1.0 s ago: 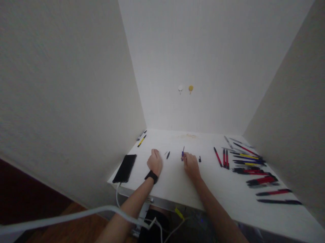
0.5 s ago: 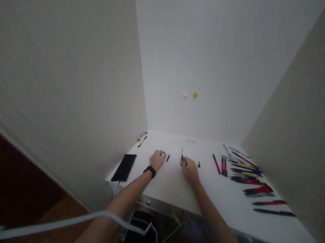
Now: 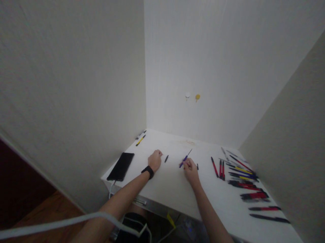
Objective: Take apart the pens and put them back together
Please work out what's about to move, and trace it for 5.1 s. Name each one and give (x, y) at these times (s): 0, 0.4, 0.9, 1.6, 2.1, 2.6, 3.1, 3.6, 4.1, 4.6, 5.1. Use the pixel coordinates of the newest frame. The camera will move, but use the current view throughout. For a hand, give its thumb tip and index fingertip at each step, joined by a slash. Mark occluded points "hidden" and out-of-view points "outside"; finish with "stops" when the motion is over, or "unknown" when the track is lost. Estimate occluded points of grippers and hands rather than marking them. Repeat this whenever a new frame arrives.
blue pen: (185, 159) (183, 157) (182, 157) (179, 159) (178, 158) (177, 158) (177, 158) (179, 158) (180, 157) (180, 157) (183, 155)
small pen spring: (161, 155) hidden hidden (169, 147) (170, 147) (170, 147) (171, 147) (175, 151) hidden hidden hidden
left hand: (161, 154)/(162, 155) (161, 145)/(162, 147) (168, 145)/(169, 147) (169, 147)/(168, 148) (167, 144)/(166, 143) (170, 145)/(170, 147) (171, 146)/(170, 148) (175, 150)/(174, 152) (179, 156)/(178, 153) (172, 148)/(174, 148) (173, 155)/(172, 155)

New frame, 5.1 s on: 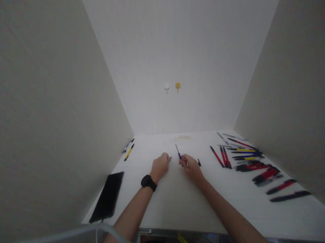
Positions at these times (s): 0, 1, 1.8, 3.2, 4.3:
blue pen: (180, 156) (174, 161) (176, 161) (176, 165) (176, 166)
black pen grip tip: hidden (160, 151) (169, 156) stops
left hand: (170, 158)/(169, 159) (158, 147)/(161, 151) (170, 153)/(169, 156) (171, 156)/(172, 154) (171, 156)/(173, 156)
right hand: (181, 161)/(180, 162) (177, 164)/(175, 163) (178, 164)/(177, 163) (175, 165)/(178, 167) (175, 167)/(178, 170)

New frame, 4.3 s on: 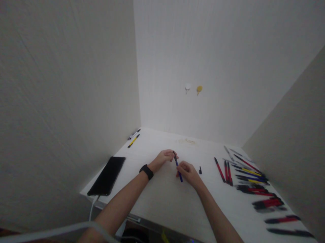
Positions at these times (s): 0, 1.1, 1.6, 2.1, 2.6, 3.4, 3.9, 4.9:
blue pen: (178, 167) (178, 167) (179, 167) (177, 164) (177, 165) (178, 164) (178, 166) (171, 153)
left hand: (176, 156)/(177, 156) (177, 157)/(176, 157) (177, 157)/(176, 157) (175, 154)/(172, 155) (176, 154)/(172, 155) (176, 154)/(174, 155) (177, 156)/(176, 156) (167, 146)/(166, 150)
right hand: (177, 167)/(178, 170) (177, 167)/(177, 175) (177, 167)/(178, 172) (176, 168)/(180, 170) (177, 167)/(177, 171) (177, 167)/(179, 171) (178, 168)/(177, 175) (194, 163)/(198, 164)

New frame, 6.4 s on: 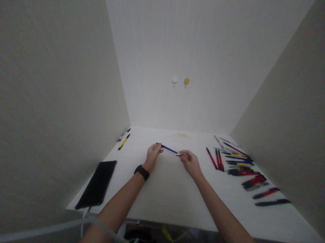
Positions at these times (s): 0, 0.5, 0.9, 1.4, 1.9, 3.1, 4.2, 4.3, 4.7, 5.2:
blue pen: (167, 148) (168, 148) (170, 149) (170, 150) (170, 149) (171, 153) (187, 153) (193, 156) (200, 160) (211, 156)
right hand: (181, 156)/(180, 153) (180, 155)/(181, 154) (179, 156)/(180, 156) (179, 157)/(180, 156) (179, 156)/(180, 156) (174, 164)/(175, 161) (185, 157)/(187, 159) (193, 158)/(193, 159) (179, 158)/(183, 156) (189, 154)/(196, 151)

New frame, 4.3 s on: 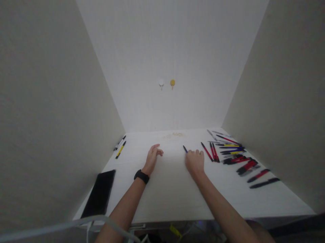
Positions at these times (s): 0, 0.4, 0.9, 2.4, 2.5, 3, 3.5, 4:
blue pen: (187, 153) (194, 155) (204, 150) stops
yellow pen: (121, 150) (121, 150) (121, 150) (164, 149) (169, 152) (180, 158) (175, 163) (173, 166)
left hand: (156, 146)/(159, 146) (157, 146)/(161, 146) (156, 146)/(161, 147) (163, 151)/(164, 155) (167, 154)/(167, 158) (168, 154)/(172, 163) (165, 152)/(168, 152) (166, 151)/(170, 152)
right hand: (189, 155)/(189, 156) (176, 156)/(180, 154) (186, 152)/(192, 148) (174, 155)/(171, 149) (174, 155)/(172, 148) (182, 149)/(180, 154) (172, 159)/(170, 164) (171, 163)/(169, 166)

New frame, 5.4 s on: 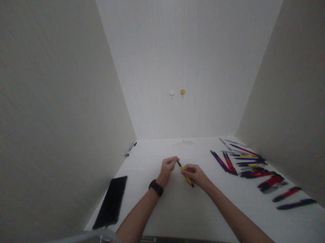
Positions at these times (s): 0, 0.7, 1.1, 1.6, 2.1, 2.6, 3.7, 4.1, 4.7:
yellow pen: (185, 173) (184, 174) (185, 176) (186, 173) (185, 172) (185, 172) (191, 175) stops
black pen grip tip: hidden hidden hidden hidden (179, 159) (177, 159) (169, 155) (171, 162) (174, 167)
left hand: (177, 158)/(179, 162) (177, 159)/(179, 162) (177, 158)/(179, 162) (178, 158)/(179, 162) (180, 160)/(182, 162) (180, 159)/(179, 162) (171, 154)/(171, 157) (173, 162)/(173, 162) (176, 156)/(178, 156)
right hand: (181, 172)/(183, 175) (183, 171)/(181, 176) (183, 173)/(183, 175) (182, 175)/(185, 173) (184, 169)/(182, 175) (184, 169)/(182, 171) (184, 166)/(183, 172) stops

